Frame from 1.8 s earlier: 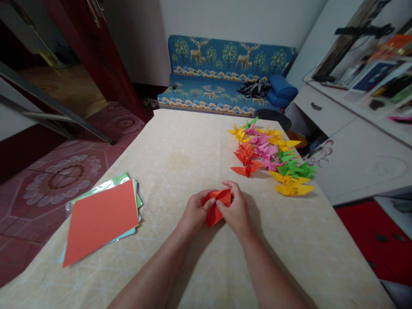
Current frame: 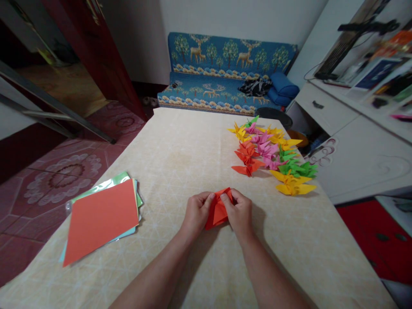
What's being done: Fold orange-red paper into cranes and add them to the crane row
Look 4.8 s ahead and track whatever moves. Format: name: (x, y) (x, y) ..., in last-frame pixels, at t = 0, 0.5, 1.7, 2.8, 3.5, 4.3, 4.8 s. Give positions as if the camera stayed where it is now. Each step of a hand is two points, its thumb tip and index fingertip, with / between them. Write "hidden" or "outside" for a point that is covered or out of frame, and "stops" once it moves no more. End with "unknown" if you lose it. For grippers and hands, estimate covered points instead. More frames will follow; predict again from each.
orange-red folded origami paper: (218, 209) (220, 211) (216, 198) (220, 203) (216, 201) (212, 203) (215, 207)
left hand: (217, 194)/(222, 200) (218, 197)/(224, 205) (211, 191)/(216, 193) (218, 196)/(221, 190) (217, 195)/(219, 191) (216, 196)/(215, 192) (220, 201)/(218, 198)
right hand: (224, 194)/(227, 204) (219, 197)/(221, 195) (237, 186)/(228, 187) (224, 196)/(221, 193) (222, 196)/(222, 191) (227, 192)/(222, 193) (225, 196)/(221, 195)

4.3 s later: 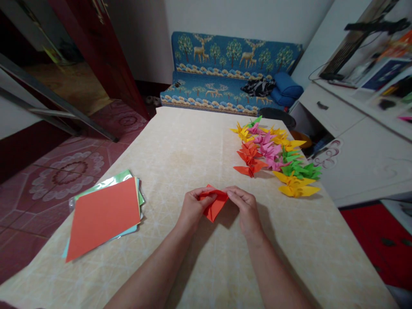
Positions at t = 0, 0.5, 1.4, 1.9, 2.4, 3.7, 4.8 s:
right hand: (229, 192)/(224, 193) (227, 196)/(223, 195) (225, 199)/(222, 190) (225, 195)/(220, 191) (220, 197)/(220, 192) (224, 194)/(221, 193) (222, 193)/(220, 192)

